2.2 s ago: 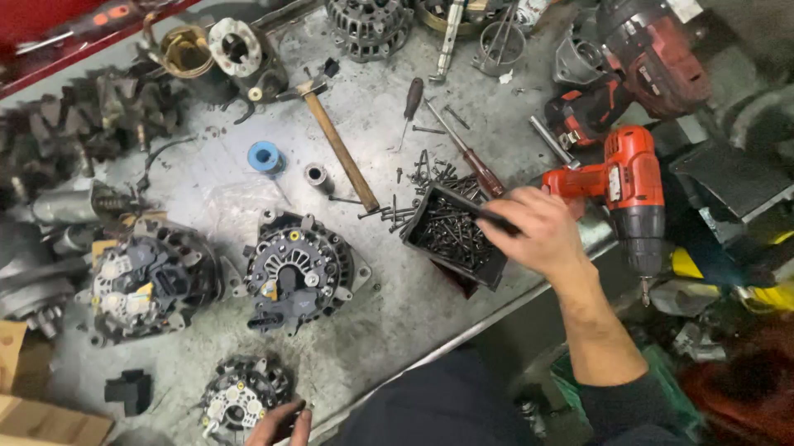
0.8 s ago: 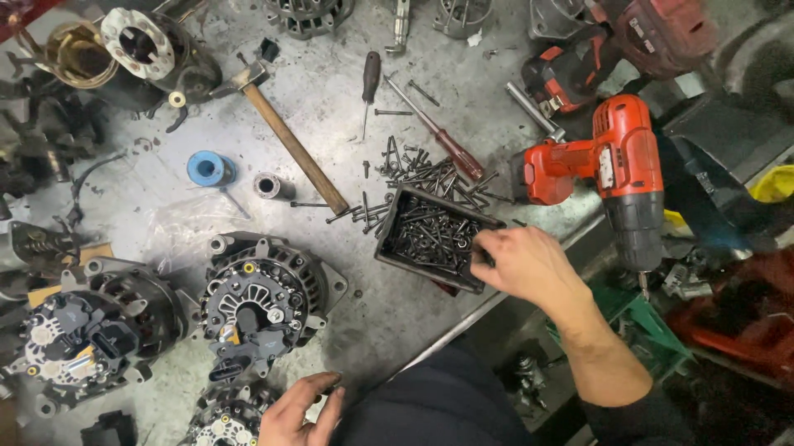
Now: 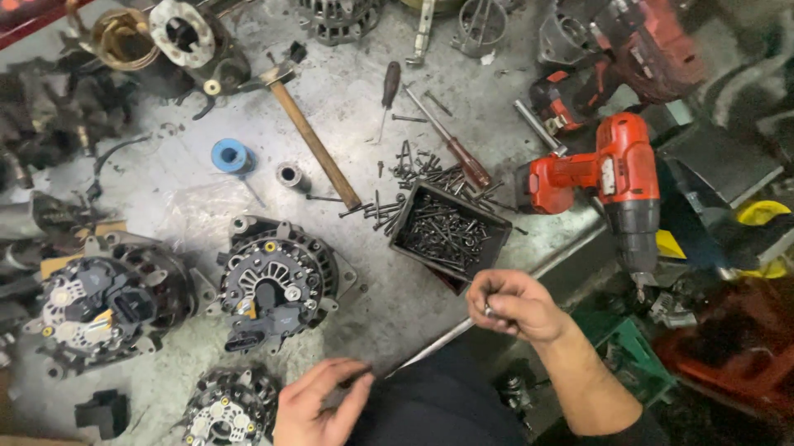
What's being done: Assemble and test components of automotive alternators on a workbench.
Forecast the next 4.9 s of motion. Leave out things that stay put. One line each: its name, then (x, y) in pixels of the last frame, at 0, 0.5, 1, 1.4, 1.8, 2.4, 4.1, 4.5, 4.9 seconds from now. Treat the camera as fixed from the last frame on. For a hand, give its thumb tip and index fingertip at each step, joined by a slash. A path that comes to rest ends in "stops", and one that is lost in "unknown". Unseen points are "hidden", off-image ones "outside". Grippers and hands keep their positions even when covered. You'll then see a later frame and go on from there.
small screw: (489, 310) (400, 383) (350, 404) outside outside outside hidden hidden hidden
small screw: hidden hidden hidden hidden hidden hidden hidden (504, 284) (328, 422)
left hand: (361, 380)/(355, 367) (386, 393)/(385, 375) (328, 425)/(342, 409) outside outside outside unknown
right hand: (493, 303)/(485, 309) (413, 367)/(399, 374) (353, 404)/(354, 398) outside outside outside/(137, 445) (481, 240)/(484, 233) (518, 282)/(507, 282) (337, 427)/(339, 418)

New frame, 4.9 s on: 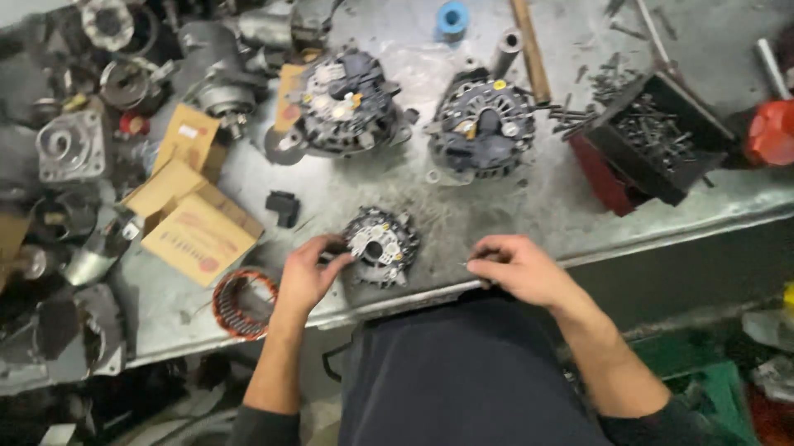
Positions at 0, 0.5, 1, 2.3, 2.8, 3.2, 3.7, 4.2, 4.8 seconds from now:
orange cordless drill: (773, 134) (773, 134) (773, 134) outside outside outside outside outside outside
small screw: (465, 263) (412, 257) hidden hidden hidden hidden hidden hidden hidden
left hand: (348, 259)/(340, 244) (345, 261)/(341, 250) (350, 267)/(346, 246) (385, 253)/(376, 246) (389, 275)/(372, 255) (287, 445)/(280, 432) outside (333, 439)/(331, 432) (397, 335)/(386, 314)
right hand: (475, 267)/(473, 265) (412, 260)/(413, 258) (398, 264)/(405, 251) outside/(785, 133) outside outside/(557, 403) outside outside/(493, 441) outside/(559, 432)

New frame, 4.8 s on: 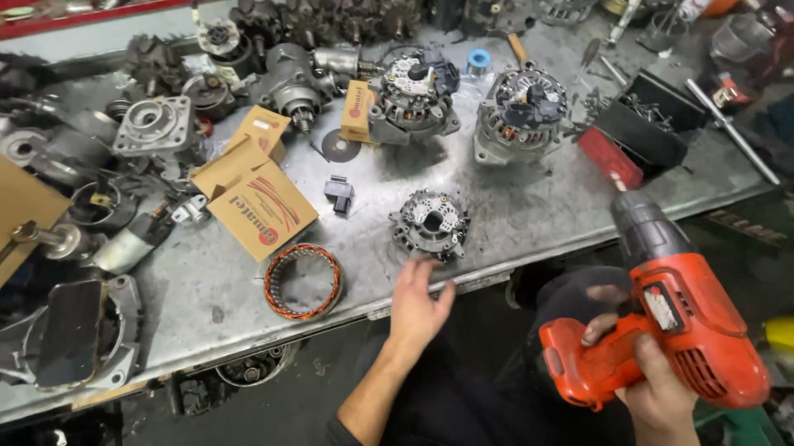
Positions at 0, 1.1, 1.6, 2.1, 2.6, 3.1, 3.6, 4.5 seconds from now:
orange cordless drill: (670, 328) (572, 244) (552, 229) (557, 222) (552, 218) (544, 214) (538, 215) (534, 215)
alternator rear housing with rectifier: (431, 224) (431, 224) (433, 212) stops
left hand: (450, 285)/(439, 265) (438, 282)/(422, 247) (450, 245)/(450, 227) (449, 238)/(447, 218) stops
right hand: (646, 339)/(642, 295) (541, 248)/(526, 221) (528, 246)/(511, 229) (524, 236)/(508, 216) (522, 233)/(504, 212) (520, 230)/(502, 209) stops

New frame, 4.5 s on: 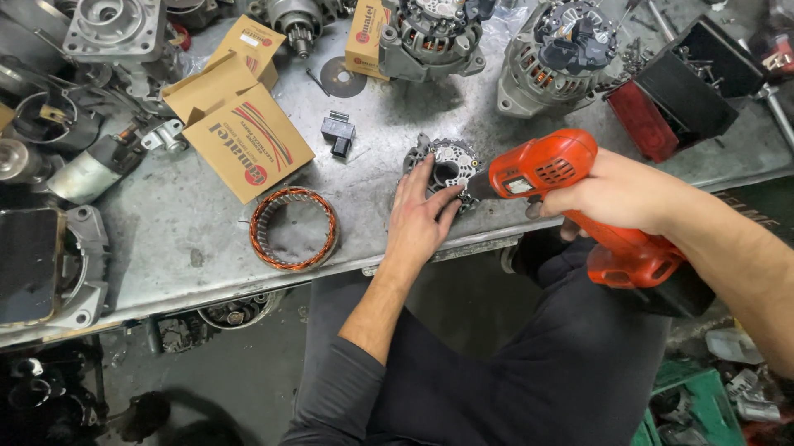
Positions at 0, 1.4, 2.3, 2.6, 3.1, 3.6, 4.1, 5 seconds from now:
orange cordless drill: (564, 192) (557, 161) (555, 170) (606, 204) (540, 204) (513, 203) (505, 196) (494, 171)
alternator rear housing with rectifier: (443, 173) (450, 171) (450, 173) (449, 184) (451, 203) stops
left hand: (458, 205)/(458, 187) (463, 213)/(468, 159) (467, 210)/(469, 156) (480, 206)/(428, 156) (430, 205)/(424, 185) (432, 203)/(426, 183) (431, 204)/(425, 184) (431, 204)/(417, 175)
right hand: (538, 206)/(523, 190) (526, 189)/(532, 182) (522, 198)/(521, 189) (556, 219)/(541, 194) (493, 202)/(480, 187) (473, 205)/(461, 191) (465, 202)/(450, 185) (457, 189)/(455, 183)

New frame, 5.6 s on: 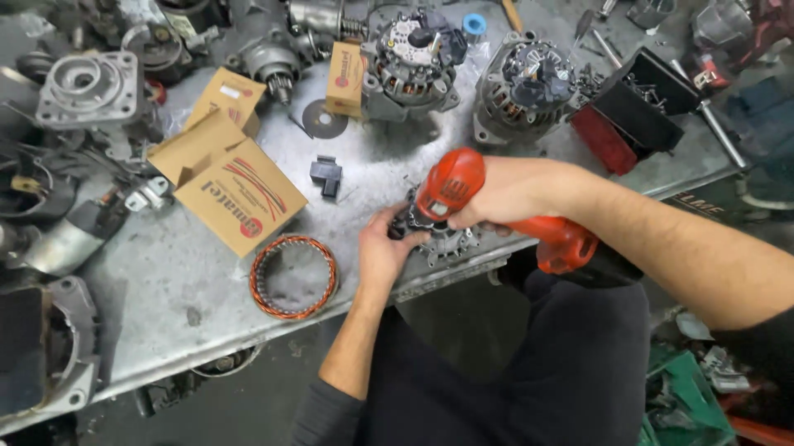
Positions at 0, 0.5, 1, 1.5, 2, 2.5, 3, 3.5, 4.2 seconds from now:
orange cordless drill: (490, 202) (497, 217) (665, 177) (707, 166) (661, 148) (671, 158) stops
alternator rear housing with rectifier: (440, 227) (438, 234) (425, 231) stops
copper-wound stator ring: (293, 276) (293, 276) (293, 276) (293, 276) (293, 276) (293, 276) (289, 298) (552, 328) (563, 316)
left hand: (429, 240)/(405, 206) (427, 243)/(409, 214) (412, 242)/(399, 221) (413, 238)/(400, 218) (418, 239)/(403, 218) (365, 323)/(356, 315) (305, 349)/(299, 325) (566, 421)/(555, 379) (625, 354)/(605, 313)
right hand: (454, 227)/(442, 216) (455, 240)/(443, 232) (601, 184)/(622, 140) (659, 165)/(691, 139) (620, 151)/(629, 139) (641, 207)/(680, 185) (562, 318)/(566, 293) (618, 318)/(545, 282) (613, 316)/(559, 280)

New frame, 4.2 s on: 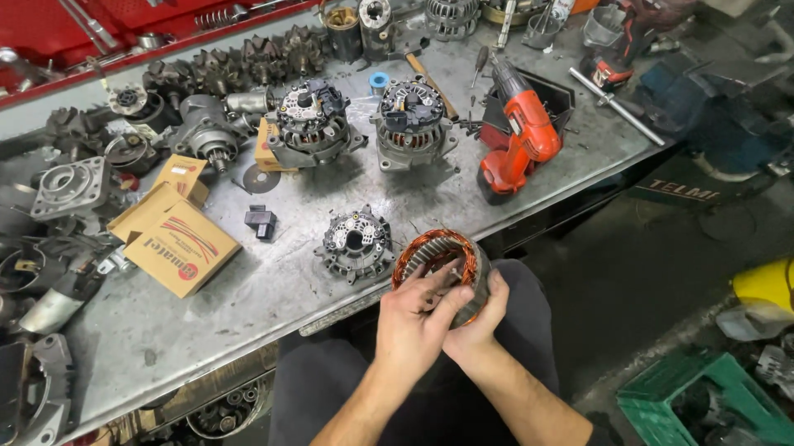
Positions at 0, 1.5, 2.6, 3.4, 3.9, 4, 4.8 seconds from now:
alternator rear housing with rectifier: (356, 244) (507, 276) (537, 290) (557, 293) (575, 296) stops
copper-wound stator ring: (442, 276) (654, 375) (714, 405) (702, 343) (699, 278) (686, 285) (580, 277)
left hand: (463, 289)/(452, 261) (443, 278)/(509, 271) (493, 276)/(496, 242) (528, 291)/(486, 249) (752, 421)/(784, 370) outside (530, 245)/(538, 210)
right hand: (501, 273)/(451, 251) (719, 382)/(627, 297) (774, 417)/(701, 320) outside/(710, 278) outside/(748, 262) outside/(748, 258) (680, 299)/(665, 242)

